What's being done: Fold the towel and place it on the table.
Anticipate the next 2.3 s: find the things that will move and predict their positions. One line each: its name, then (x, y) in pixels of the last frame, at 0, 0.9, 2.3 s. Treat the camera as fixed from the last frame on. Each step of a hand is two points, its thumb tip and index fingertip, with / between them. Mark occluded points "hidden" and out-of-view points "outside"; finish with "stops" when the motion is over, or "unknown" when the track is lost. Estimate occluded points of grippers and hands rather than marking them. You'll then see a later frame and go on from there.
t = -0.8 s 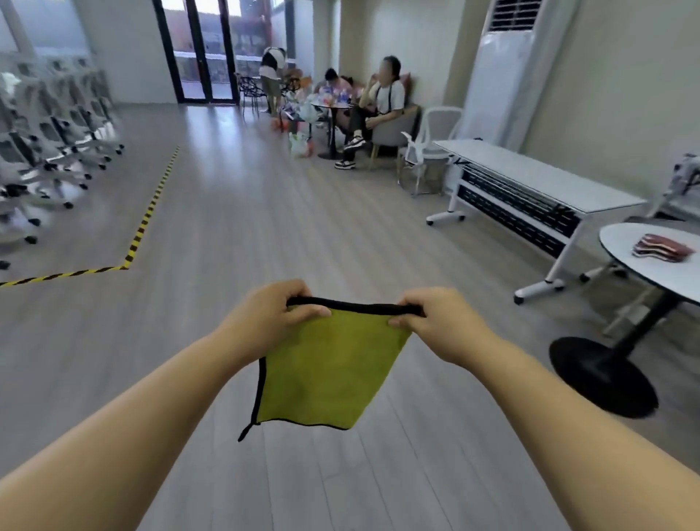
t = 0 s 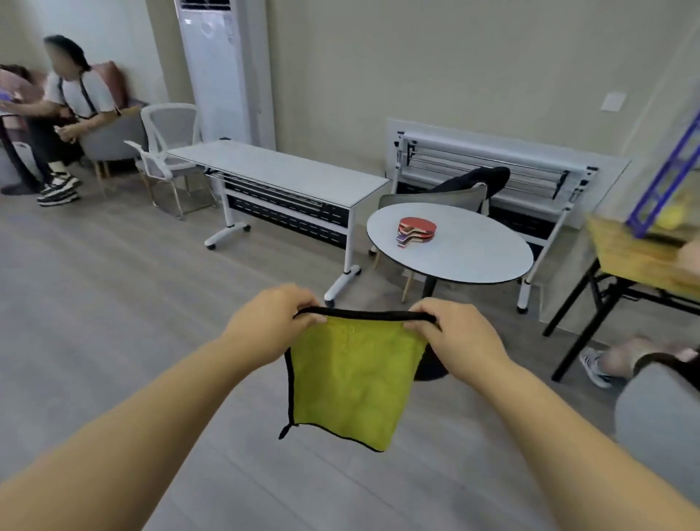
yellow-green towel with black trim: (352, 374) (448, 219) (462, 244)
left hand: (325, 313)/(323, 316) (438, 190)/(439, 192) (449, 237)/(451, 238)
right hand: (407, 320)/(404, 325) (485, 202)/(485, 207) (483, 247)/(481, 250)

